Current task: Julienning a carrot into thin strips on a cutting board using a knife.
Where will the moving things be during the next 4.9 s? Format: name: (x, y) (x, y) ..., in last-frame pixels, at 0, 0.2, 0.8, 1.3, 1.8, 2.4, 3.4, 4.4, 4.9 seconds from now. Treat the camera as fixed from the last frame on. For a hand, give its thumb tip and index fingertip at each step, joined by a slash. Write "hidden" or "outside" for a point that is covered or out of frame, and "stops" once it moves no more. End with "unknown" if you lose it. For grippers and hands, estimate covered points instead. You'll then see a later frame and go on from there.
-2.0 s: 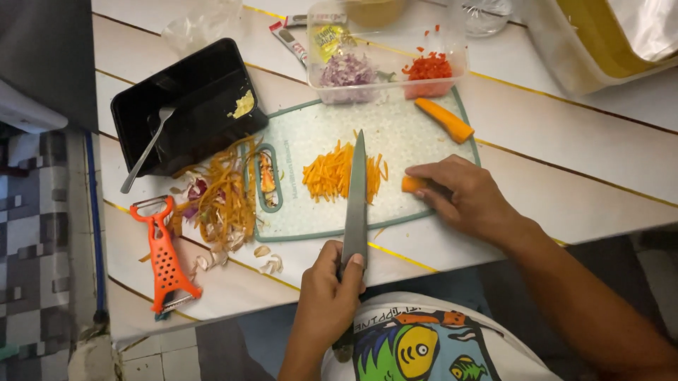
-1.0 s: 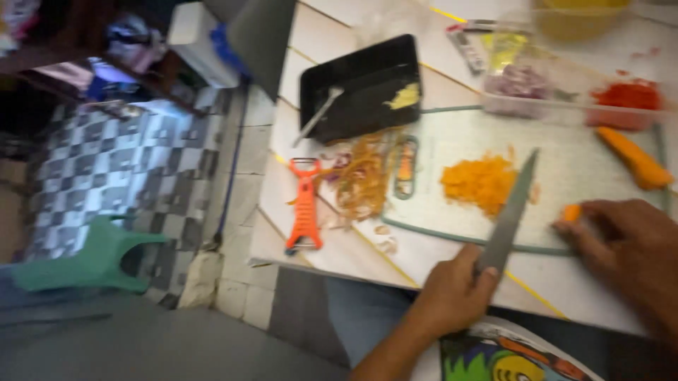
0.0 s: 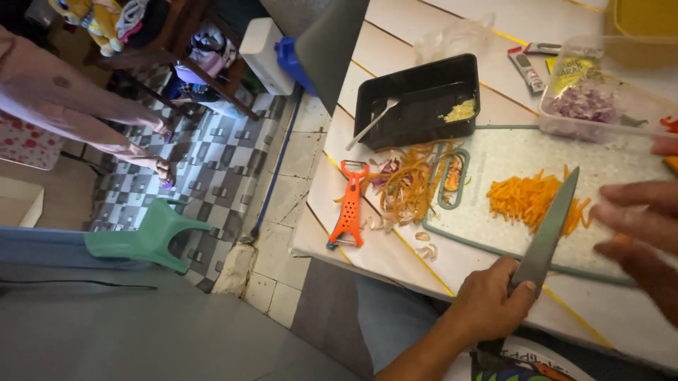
kitchen knife: (543, 246) (534, 230) (511, 242) (538, 235) (537, 238) (542, 229) (549, 235) stops
short carrot piece: (621, 240) (621, 240) (621, 240) (621, 240) (611, 225) (599, 207) (594, 201) (582, 205) (578, 206)
left hand: (528, 284)/(516, 284) (518, 276)/(509, 271) (496, 285)/(484, 290) (511, 281)/(506, 274) (522, 281)/(515, 264) (526, 271)/(518, 274) (525, 279)/(519, 282) (520, 295)/(523, 287) (504, 296)/(514, 287)

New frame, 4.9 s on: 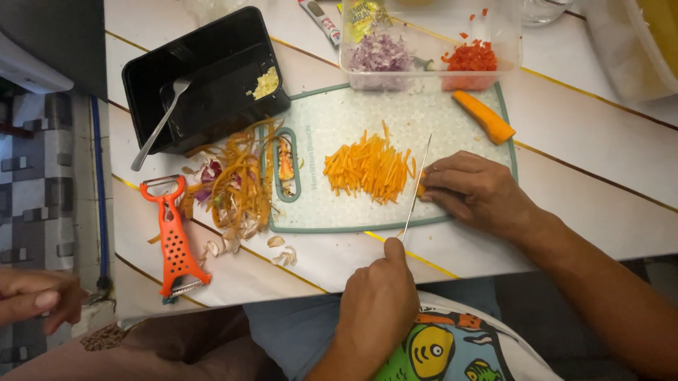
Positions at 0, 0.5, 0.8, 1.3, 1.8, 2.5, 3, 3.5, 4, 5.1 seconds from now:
left hand: (389, 281)/(396, 269) (392, 272)/(399, 259) (391, 268)/(394, 264) (391, 277)/(397, 264) (391, 267)/(397, 252) (403, 259)/(397, 264) (391, 274)/(397, 261) (394, 259)/(397, 252) (409, 251)/(403, 257) (406, 251)/(398, 257)

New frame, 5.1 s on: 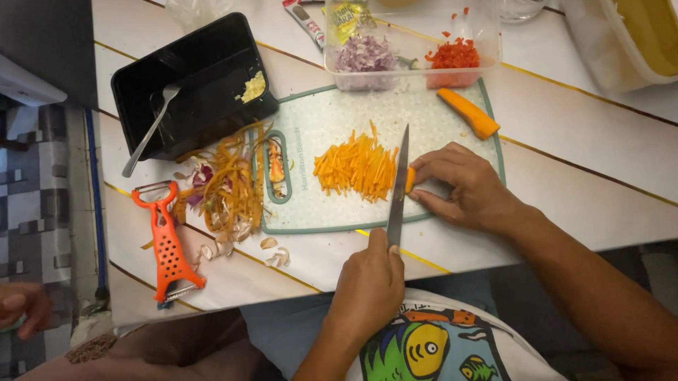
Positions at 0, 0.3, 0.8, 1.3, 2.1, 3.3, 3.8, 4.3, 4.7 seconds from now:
short carrot piece: (410, 180) (409, 181) (410, 185) (415, 184) (410, 184) (411, 185) (408, 191) (409, 196) (409, 198)
left hand: (397, 250)/(389, 256) (395, 252)/(388, 258) (397, 251)/(391, 258) (400, 248)/(394, 254) (395, 247)/(390, 255) (394, 256)/(387, 262) (390, 265)/(387, 266) (390, 271)/(389, 270) (386, 274)/(391, 271)
right hand: (413, 194)/(416, 182) (406, 200)/(414, 184) (415, 200)/(412, 180) (415, 199)/(417, 181) (409, 197)/(411, 181) (409, 199)/(410, 180) (408, 203)/(407, 185) (408, 208)/(408, 190) (410, 209)/(409, 192)

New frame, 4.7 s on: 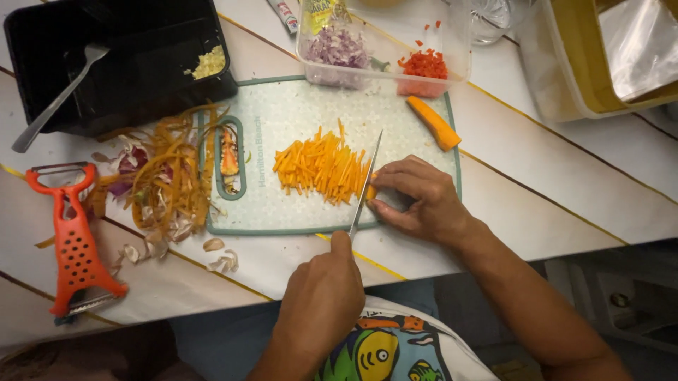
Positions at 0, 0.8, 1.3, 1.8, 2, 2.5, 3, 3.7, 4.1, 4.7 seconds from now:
left hand: (341, 267)/(347, 265) (341, 257)/(339, 260) (351, 255)/(345, 261) (349, 266)/(344, 268) (340, 274)/(342, 265) (340, 264)/(339, 264) (343, 252)/(343, 257) (349, 260)/(343, 264) stops

